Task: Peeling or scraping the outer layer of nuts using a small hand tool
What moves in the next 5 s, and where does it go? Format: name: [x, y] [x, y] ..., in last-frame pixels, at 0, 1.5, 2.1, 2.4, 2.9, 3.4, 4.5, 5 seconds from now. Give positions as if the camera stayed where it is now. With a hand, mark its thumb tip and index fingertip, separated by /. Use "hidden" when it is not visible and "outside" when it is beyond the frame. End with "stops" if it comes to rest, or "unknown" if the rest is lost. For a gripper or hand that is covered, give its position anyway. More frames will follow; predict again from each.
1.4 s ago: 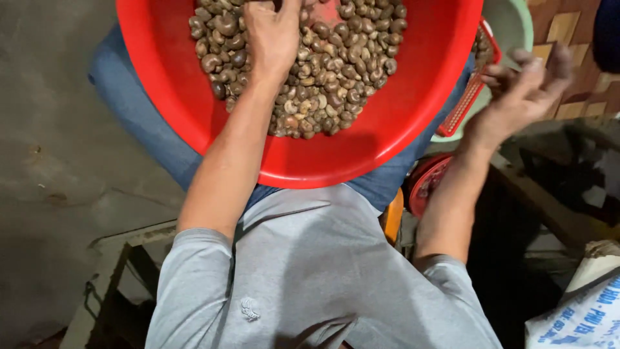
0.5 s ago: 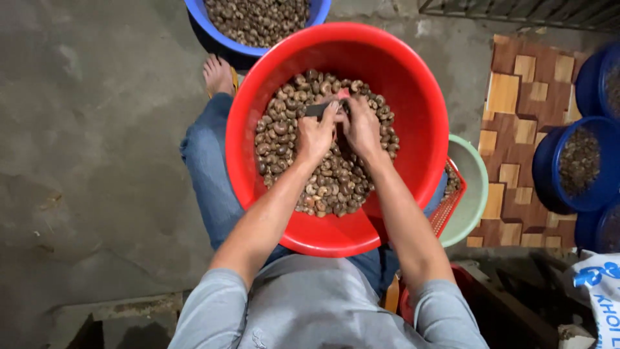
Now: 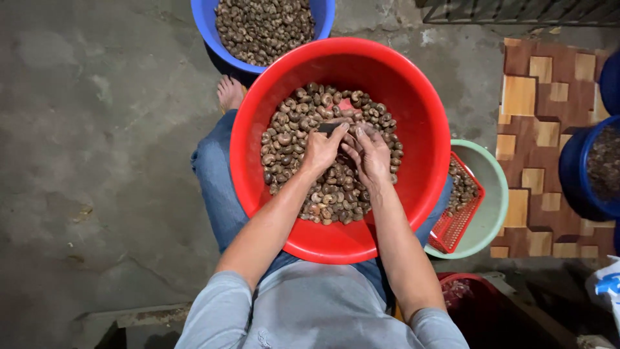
small black peeling knife: [331, 128] [331, 131] [332, 131] [330, 130] [327, 128] [322, 130] [320, 123] [330, 126]
brown cashew nut: [353, 129] [352, 131] [355, 134] [353, 132] [352, 127] [383, 142] hidden hidden
right hand: [358, 130]/[360, 127] [360, 132]/[360, 129] [359, 134]/[357, 134] [357, 135]/[356, 133] [358, 134]/[354, 135] [378, 142]/[380, 142] [345, 135]/[347, 121] [347, 132]/[351, 127]

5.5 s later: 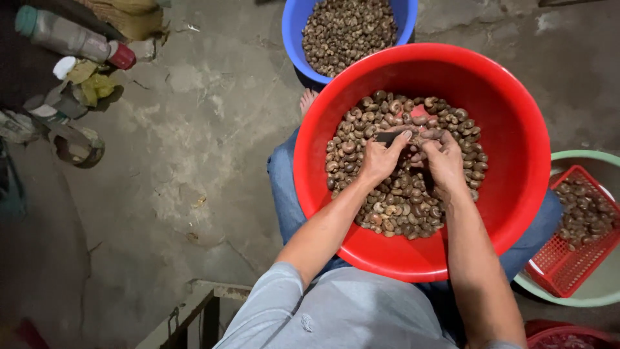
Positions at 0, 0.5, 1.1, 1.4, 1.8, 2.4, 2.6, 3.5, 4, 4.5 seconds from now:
small black peeling knife: [388, 137] [390, 136] [386, 138] [389, 140] [383, 136] [381, 133] [384, 133] [379, 129] [376, 128] [398, 136]
left hand: [409, 133]/[411, 129] [411, 130]/[412, 127] [415, 127]/[407, 137] [408, 138]/[411, 134] [405, 134]/[407, 130] [403, 133]/[406, 129] [403, 132]/[403, 126] [377, 129]/[382, 142] [396, 124]/[400, 135] [418, 137]/[412, 133]
right hand: [420, 139]/[424, 136] [414, 141]/[414, 134] [412, 142]/[420, 130] [413, 145]/[417, 132] [414, 146]/[419, 132] [408, 146]/[425, 128] [419, 147]/[433, 127] [412, 171]/[413, 150] [402, 172]/[401, 161] [422, 154]/[437, 142]

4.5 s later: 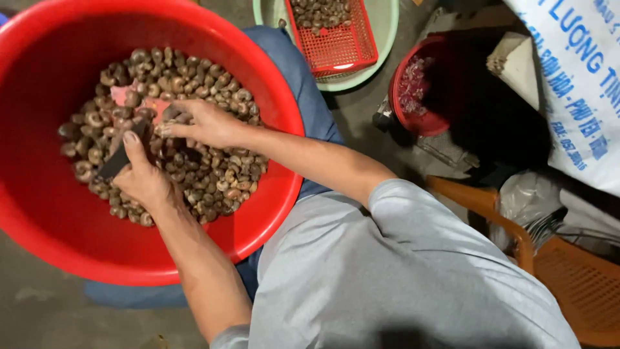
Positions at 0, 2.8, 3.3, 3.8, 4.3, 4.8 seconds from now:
small black peeling knife: [121, 155] [115, 157] [113, 162] [118, 161] [139, 157] [149, 149]
left hand: [130, 137]/[130, 133] [129, 139]/[130, 130] [126, 139]/[139, 137] [132, 138]/[136, 130] [163, 125]/[160, 122] [171, 123]/[168, 122]
right hand: [168, 130]/[170, 101] [444, 27]/[446, 36] [222, 165]/[203, 162] [232, 153]/[205, 149] [186, 135]/[189, 92] [191, 137]/[181, 100]

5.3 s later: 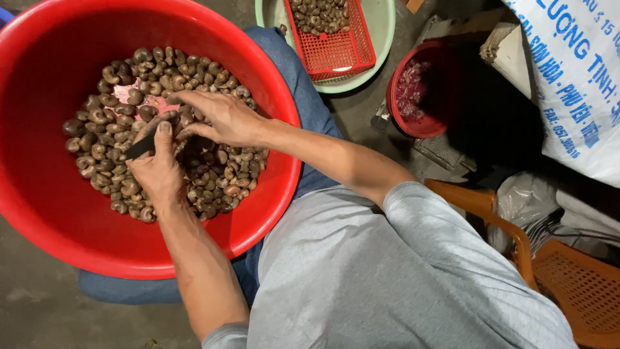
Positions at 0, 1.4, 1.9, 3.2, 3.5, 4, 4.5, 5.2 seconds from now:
small black peeling knife: [144, 144] [150, 141] [157, 141] [159, 138] [155, 140] [151, 140] [155, 139] [158, 139]
brown cashew nut: [183, 122] [191, 114] [194, 113] [196, 113] [196, 116] [193, 110] stops
left hand: [161, 122]/[161, 116] [171, 120]/[171, 118] [179, 121]/[176, 121] [177, 114]/[173, 113] [173, 114]/[167, 113] [169, 115]/[167, 112] [177, 115]/[172, 115] [182, 113]/[173, 110]
right hand: [192, 124]/[170, 94] [191, 121]/[183, 94] [196, 120]/[192, 93] [195, 113]/[198, 95] [196, 105]/[198, 87] [193, 118]/[193, 88] [192, 116]/[196, 84] [195, 113]/[200, 80]

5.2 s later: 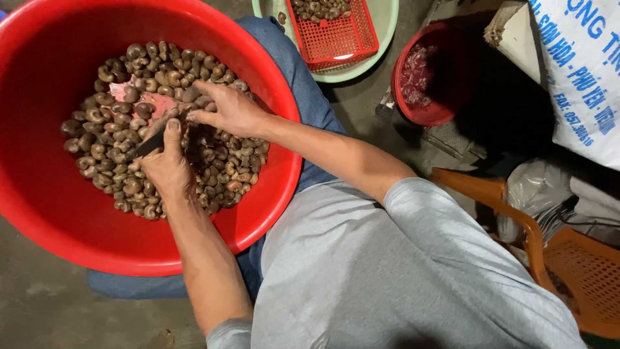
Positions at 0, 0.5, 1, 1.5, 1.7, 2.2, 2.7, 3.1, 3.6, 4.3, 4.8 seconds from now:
small black peeling knife: [154, 142] [156, 142] [163, 141] [156, 142] [157, 141] [158, 143] [149, 142] [143, 144] [130, 146] [130, 148] [145, 146]
left hand: [176, 116]/[168, 113] [176, 111]/[166, 112] [181, 118]/[180, 115] [171, 112]/[166, 113] [175, 111]/[167, 112] [176, 110]/[169, 110] [170, 115]/[165, 114] [154, 125]/[154, 118] [138, 131]/[150, 132] [137, 131]/[157, 124] [156, 127]/[159, 116]
right hand: [191, 114]/[195, 79] [192, 118]/[192, 86] [200, 119]/[192, 88] [193, 122]/[193, 95] [195, 120]/[193, 96] [195, 121]/[195, 95] [191, 119]/[193, 102] [201, 108]/[194, 97] [288, 23]/[281, 5] [205, 136]/[194, 123] [178, 104]/[174, 100]

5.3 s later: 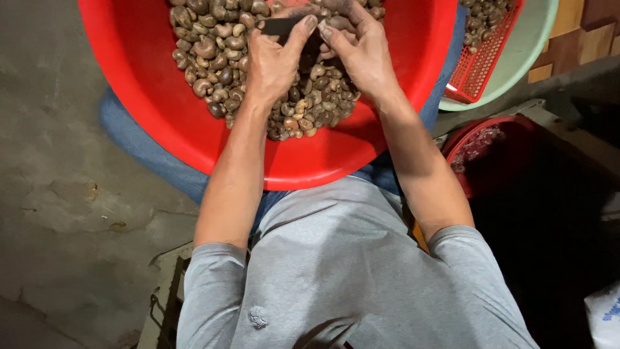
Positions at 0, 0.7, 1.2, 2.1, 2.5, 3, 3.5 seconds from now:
small black peeling knife: [283, 26] [279, 25] [280, 25] [253, 21] [245, 26] [283, 16] [336, 18]
left hand: [311, 21]/[317, 10] [311, 20]/[314, 8] [309, 21]/[312, 10] [285, 5]/[264, 43] [278, 6]/[264, 48] [305, 11]/[313, 23] [350, 25]/[341, 42]
right hand: [323, 29]/[324, 7] [323, 24]/[318, 6] [328, 19]/[322, 8] [517, 28]/[533, 15] [303, 70]/[313, 40] [322, 29]/[325, 12] [351, 43]/[350, 17]

